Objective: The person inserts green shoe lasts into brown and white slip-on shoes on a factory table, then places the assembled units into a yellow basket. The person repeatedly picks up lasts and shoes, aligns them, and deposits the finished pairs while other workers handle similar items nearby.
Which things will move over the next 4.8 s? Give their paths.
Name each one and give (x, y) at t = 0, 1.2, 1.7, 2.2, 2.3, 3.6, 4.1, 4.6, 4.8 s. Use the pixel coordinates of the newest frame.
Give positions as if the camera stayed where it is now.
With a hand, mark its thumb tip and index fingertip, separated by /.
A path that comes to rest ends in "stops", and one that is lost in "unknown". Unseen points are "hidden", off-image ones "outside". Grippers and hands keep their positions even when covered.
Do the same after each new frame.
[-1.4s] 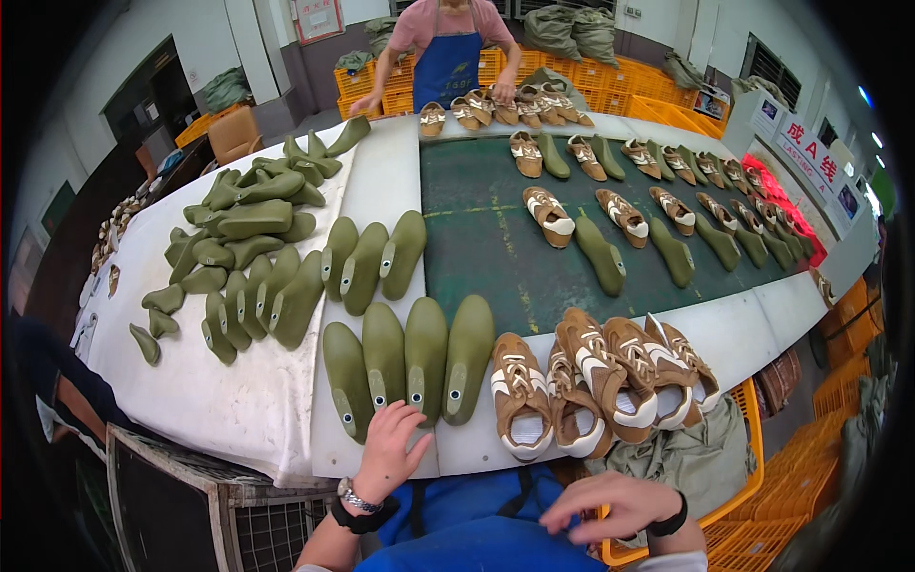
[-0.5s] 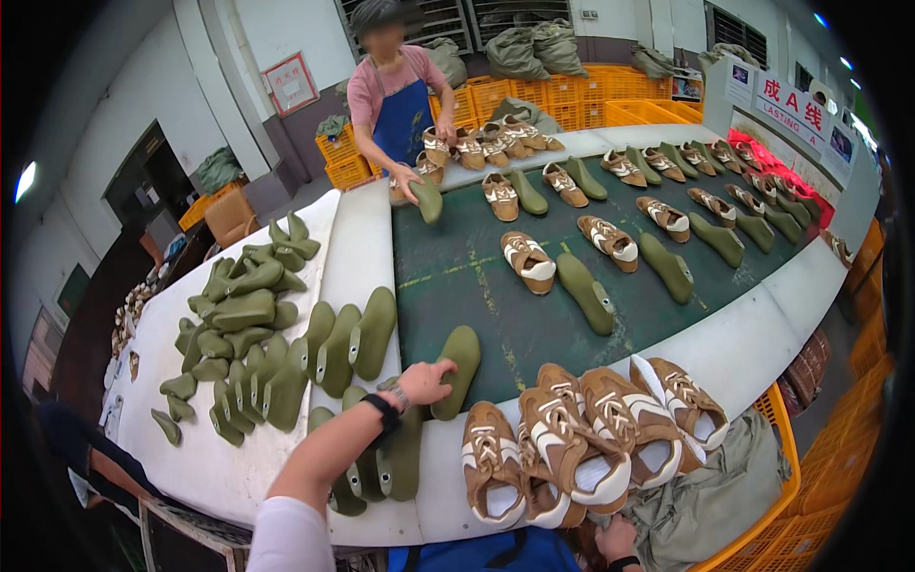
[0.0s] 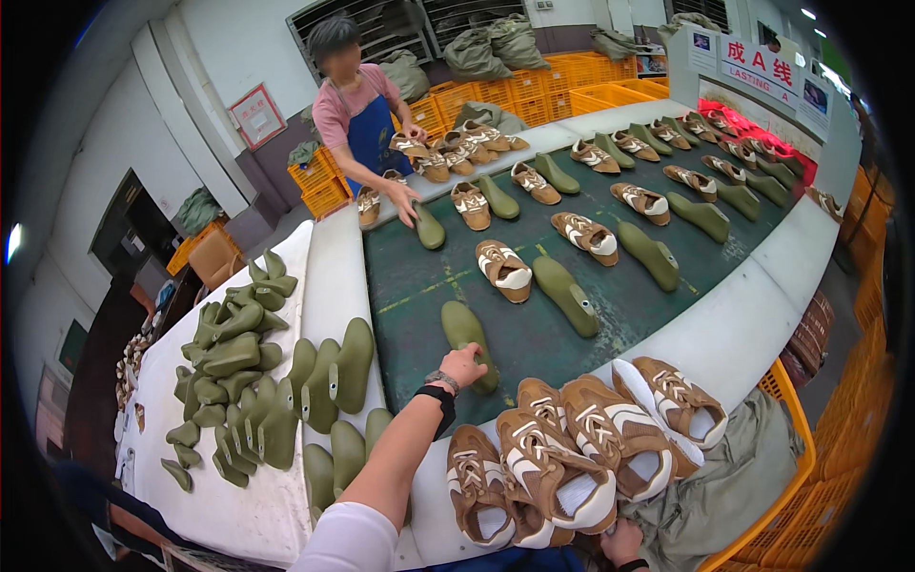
green shoe last: (467, 343) hidden (488, 338) stops
green shoe last: (353, 365) (353, 365) (353, 365) (353, 365) (353, 365) (401, 378) (371, 394) stops
brown and white shoe: (555, 465) (457, 394) (389, 341) (439, 307) (438, 307) (453, 303) stops
brown and white shoe: (479, 485) (479, 485) (479, 485) (479, 485) (479, 485) (479, 485) (479, 485) (419, 471) (385, 455)
left hand: (487, 367)/(478, 353) (360, 421)/(400, 412) (360, 355)/(374, 348) (440, 345)/(433, 312) (431, 343)/(421, 307) (413, 397)/(411, 376) (475, 547)/(469, 523) (415, 503)/(409, 491) (343, 485)/(363, 482)
right hand: (604, 533)/(616, 524) (600, 529)/(614, 515) (600, 531)/(614, 519) (603, 538)/(619, 517) (604, 535)/(620, 514) (603, 526)/(618, 514) (605, 524)/(619, 509) stops

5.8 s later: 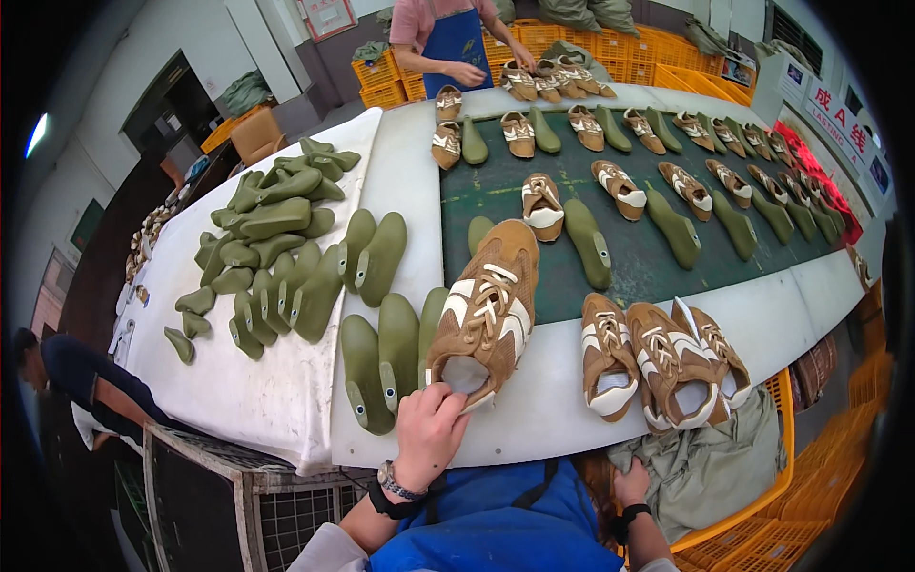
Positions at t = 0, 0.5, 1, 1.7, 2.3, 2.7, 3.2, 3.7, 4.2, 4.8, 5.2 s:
brown and white shoe: (486, 315) (436, 308) (424, 313) (414, 315) (441, 227) (456, 217) (493, 205) stops
left hand: (466, 418)/(464, 401) (442, 398)/(429, 381) (438, 388)/(421, 374) (427, 388)/(409, 374) (454, 242)/(442, 225) (459, 246)/(450, 218) (390, 390)/(370, 355) (401, 372)/(375, 357) (392, 370)/(373, 356) (254, 386)/(266, 372) (197, 421)/(206, 391)
right hand: (617, 472)/(632, 459) (617, 470)/(632, 458) (612, 467)/(630, 459) (607, 471)/(623, 460) (603, 477)/(617, 467) (607, 477)/(621, 467) (617, 467)/(631, 459) (625, 457)/(640, 457) (625, 453)/(639, 455) (626, 457)/(641, 456) (631, 451)/(647, 451)

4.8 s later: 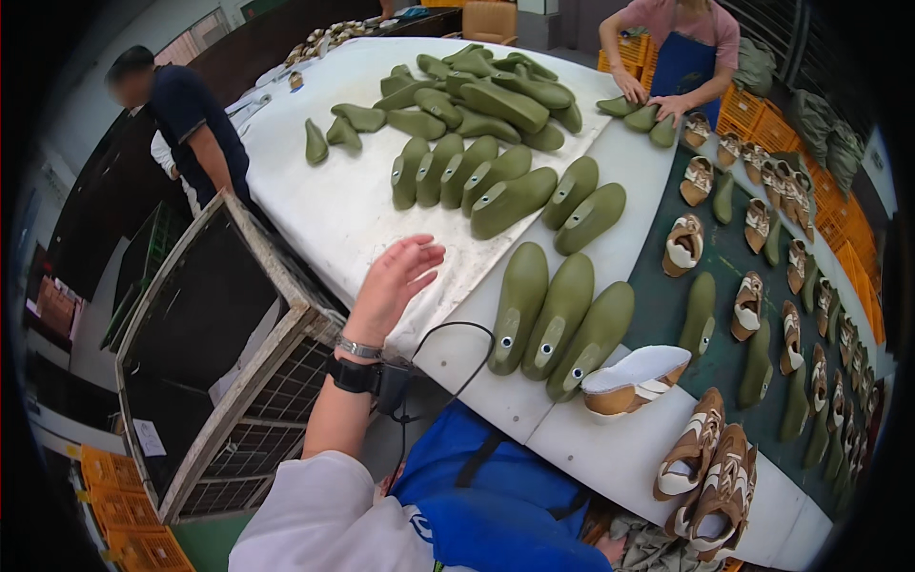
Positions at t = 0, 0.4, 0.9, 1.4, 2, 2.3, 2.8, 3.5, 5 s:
left hand: (410, 246)/(428, 238) (331, 246)/(376, 222) (363, 532)/(448, 470) (338, 562)/(433, 541) (538, 365)/(555, 282) (548, 357)/(582, 315) (580, 367)/(601, 332) (558, 376)/(594, 334) (574, 392)/(609, 344)

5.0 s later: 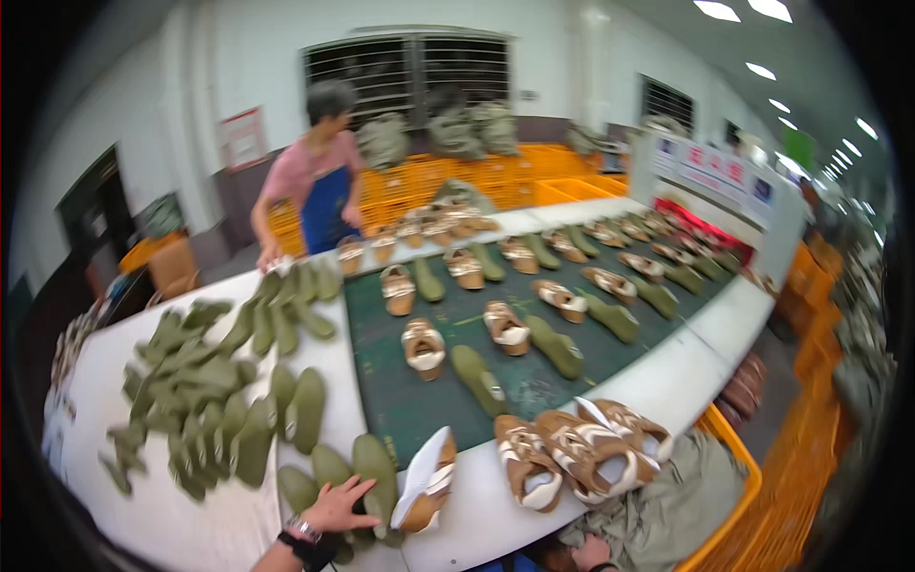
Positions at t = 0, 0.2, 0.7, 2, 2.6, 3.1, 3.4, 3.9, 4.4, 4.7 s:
left hand: (385, 522)/(377, 476) (375, 526)/(364, 481) (369, 522)/(365, 480) (377, 525)/(365, 481) (377, 525)/(367, 480) (376, 525)/(367, 481) (374, 526)/(366, 481) (377, 526)/(368, 481) (372, 526)/(364, 485) (347, 513)/(319, 482)

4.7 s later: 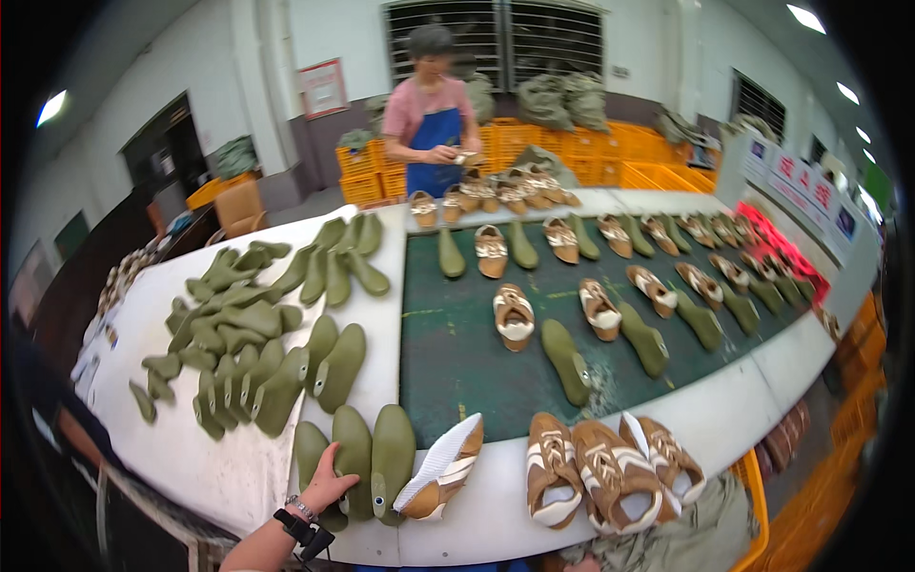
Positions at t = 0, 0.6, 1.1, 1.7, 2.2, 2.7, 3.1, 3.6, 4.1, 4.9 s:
green shoe last: (352, 455) (330, 430) (451, 351) (473, 351) (494, 359) stops
green shoe last: (393, 462) (393, 462) (393, 462) (393, 462) (393, 462) (393, 462) (390, 438) (421, 407) (422, 392) (432, 396)
left hand: (358, 479)/(338, 442) (309, 445)/(319, 433) (432, 361)/(428, 339) (472, 374)/(471, 358) (441, 428)/(454, 395) (381, 521)/(393, 489) (373, 500)/(375, 460) (411, 433)/(414, 413) (425, 416)/(425, 403) (333, 394)/(328, 357)

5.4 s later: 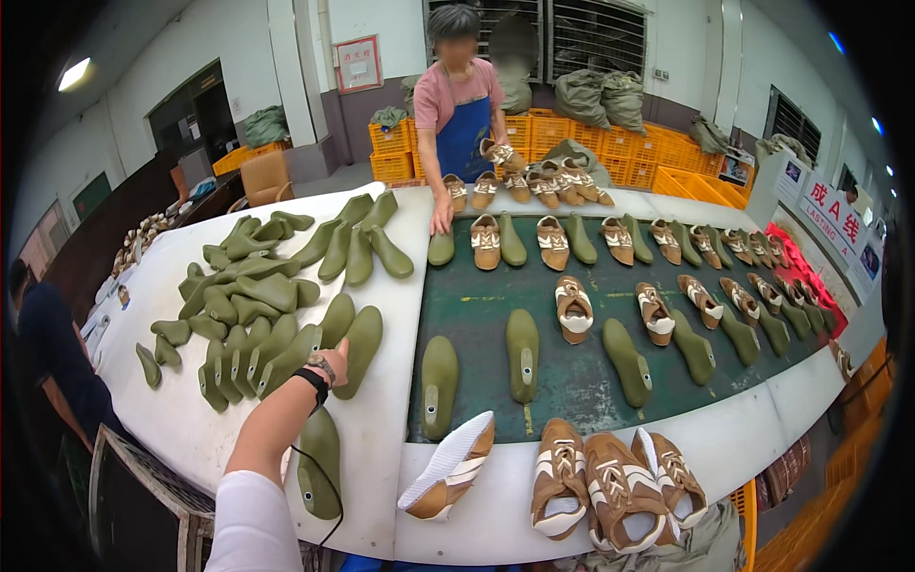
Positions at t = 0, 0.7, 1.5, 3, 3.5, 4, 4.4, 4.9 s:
brown and white shoe: (448, 466) (464, 469) (529, 311) stops
brown and white shoe: (559, 478) (559, 478) (559, 478) (559, 478) (559, 478) (565, 473) (558, 473) (504, 489)
left hand: (343, 379)/(341, 339) (424, 527)/(434, 484) (480, 335)/(468, 335) (569, 550)/(576, 532) unknown

